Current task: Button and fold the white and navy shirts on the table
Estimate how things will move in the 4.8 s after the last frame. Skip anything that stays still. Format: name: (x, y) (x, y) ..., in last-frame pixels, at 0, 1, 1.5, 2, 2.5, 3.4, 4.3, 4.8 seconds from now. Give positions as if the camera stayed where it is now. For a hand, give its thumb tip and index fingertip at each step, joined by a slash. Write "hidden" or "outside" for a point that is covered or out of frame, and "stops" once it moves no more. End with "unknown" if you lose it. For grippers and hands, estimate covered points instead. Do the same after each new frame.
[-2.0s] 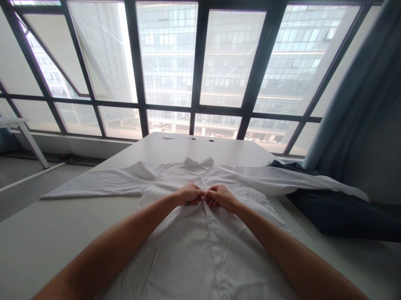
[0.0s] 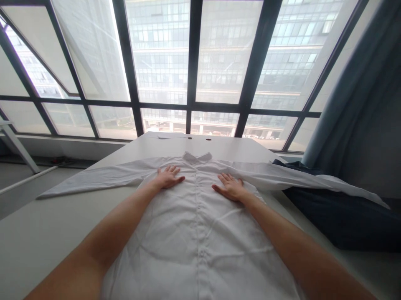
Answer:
white button-up shirt: (198, 208) (198, 208) (198, 211) (198, 216) (198, 215) (199, 219) (200, 217) (201, 211)
left hand: (185, 177)/(180, 170) (134, 188)/(128, 183) unknown
right hand: (213, 185)/(218, 176) (233, 224)/(231, 207) (233, 225)/(233, 207) (233, 226)/(232, 208) (257, 208)/(237, 206) (266, 281)/(241, 232) (247, 260)/(236, 223) (250, 249)/(237, 217)

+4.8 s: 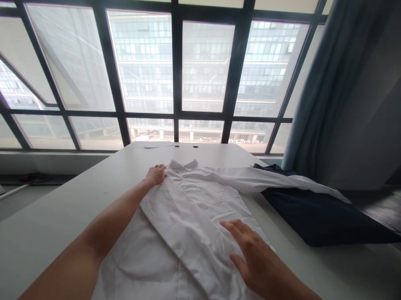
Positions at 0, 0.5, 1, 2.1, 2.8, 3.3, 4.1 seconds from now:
white button-up shirt: (187, 222) (184, 221) (184, 221) (184, 221) (184, 221) (189, 227) (185, 240)
left hand: (166, 174)/(166, 169) (166, 178)/(161, 172) (187, 209)/(189, 196) (158, 175)/(159, 171) (145, 188)/(144, 181) (152, 205)/(152, 194) (151, 208)/(153, 199)
right hand: (228, 258)/(217, 226) (198, 289)/(183, 249) outside/(181, 253) (198, 277)/(186, 261) outside/(180, 264) (262, 176)/(269, 176) (204, 180)/(204, 167)

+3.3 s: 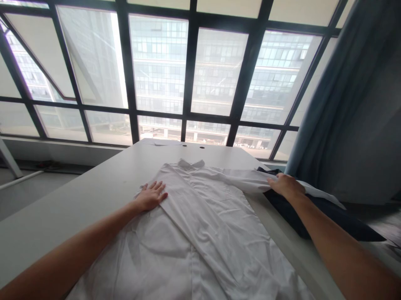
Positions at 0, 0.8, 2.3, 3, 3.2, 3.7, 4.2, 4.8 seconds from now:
white button-up shirt: (194, 218) (194, 226) (195, 229) (192, 234) (194, 230) (193, 218) (195, 219) (198, 215)
left hand: (167, 194)/(166, 186) (166, 196)/(167, 189) (179, 254)/(185, 232) (197, 274)/(197, 267) (219, 199)/(215, 197) (221, 174)/(220, 173) (232, 187)/(230, 180) (229, 182)/(224, 174)
right hand: (266, 177)/(272, 178) (220, 172)/(218, 164) (232, 205)/(229, 197) (250, 215)/(243, 212) (250, 211)/(245, 210) (250, 207)/(241, 203) (242, 212)/(235, 201) (233, 221)/(231, 205)

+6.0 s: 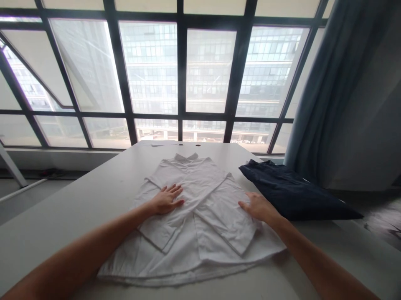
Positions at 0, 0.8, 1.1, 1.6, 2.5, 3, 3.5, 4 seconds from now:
white button-up shirt: (191, 208) (187, 212) (188, 211) (192, 212) (198, 218) (192, 219) (195, 221) (186, 223)
left hand: (185, 200)/(185, 189) (134, 214)/(119, 213) (132, 208)/(125, 210) (149, 200)/(150, 192) (170, 267)/(183, 231) (123, 298)/(132, 273) (122, 281)/(135, 277) (162, 251)/(174, 224)
right hand: (240, 202)/(244, 195) (240, 211)/(241, 205) (239, 212)/(240, 204) (239, 212)/(237, 202) (238, 206)/(232, 199) (222, 204)/(222, 192) (233, 205)/(231, 193) (204, 215)/(204, 201)

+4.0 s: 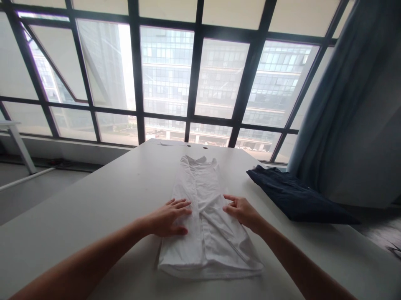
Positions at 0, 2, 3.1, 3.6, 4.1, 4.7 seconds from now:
white button-up shirt: (204, 215) (202, 217) (211, 189) (198, 206) (198, 204) (201, 208)
left hand: (186, 235)/(194, 214) outside/(223, 288) (178, 188)/(183, 198) (181, 196)/(172, 201) (180, 201)/(167, 211) (180, 219)/(165, 229)
right hand: (222, 209)/(219, 197) (218, 227)/(209, 215) (242, 198)/(231, 208) (221, 198)/(219, 198) (223, 193)/(224, 194) (233, 223)/(223, 209)

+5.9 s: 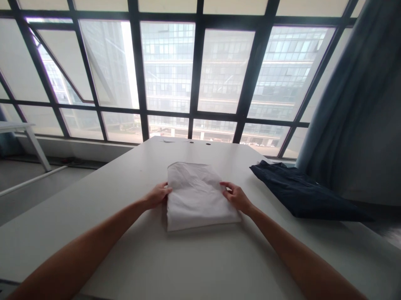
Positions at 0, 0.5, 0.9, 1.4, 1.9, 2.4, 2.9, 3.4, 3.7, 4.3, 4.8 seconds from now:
white button-up shirt: (197, 197) (198, 197) (197, 195) (197, 208) (200, 205) (205, 208) (206, 209) (206, 209) stops
left hand: (177, 188)/(176, 185) (196, 219)/(203, 202) (195, 224)/(201, 203) (201, 247)/(216, 227) (170, 193)/(170, 184) (179, 196)/(175, 198) (179, 202)/(172, 196) (180, 195)/(177, 188) (178, 204)/(172, 197) (197, 210)/(201, 197) (196, 214)/(194, 199)
right hand: (222, 191)/(219, 184) (207, 200)/(206, 189) (206, 204)/(210, 191) (223, 193)/(227, 185) (215, 199)/(216, 189) (203, 206)/(204, 194) (197, 214)/(197, 200) (197, 215)/(197, 201) (197, 216)/(197, 203) (197, 218)/(196, 202) (198, 220)/(196, 204)

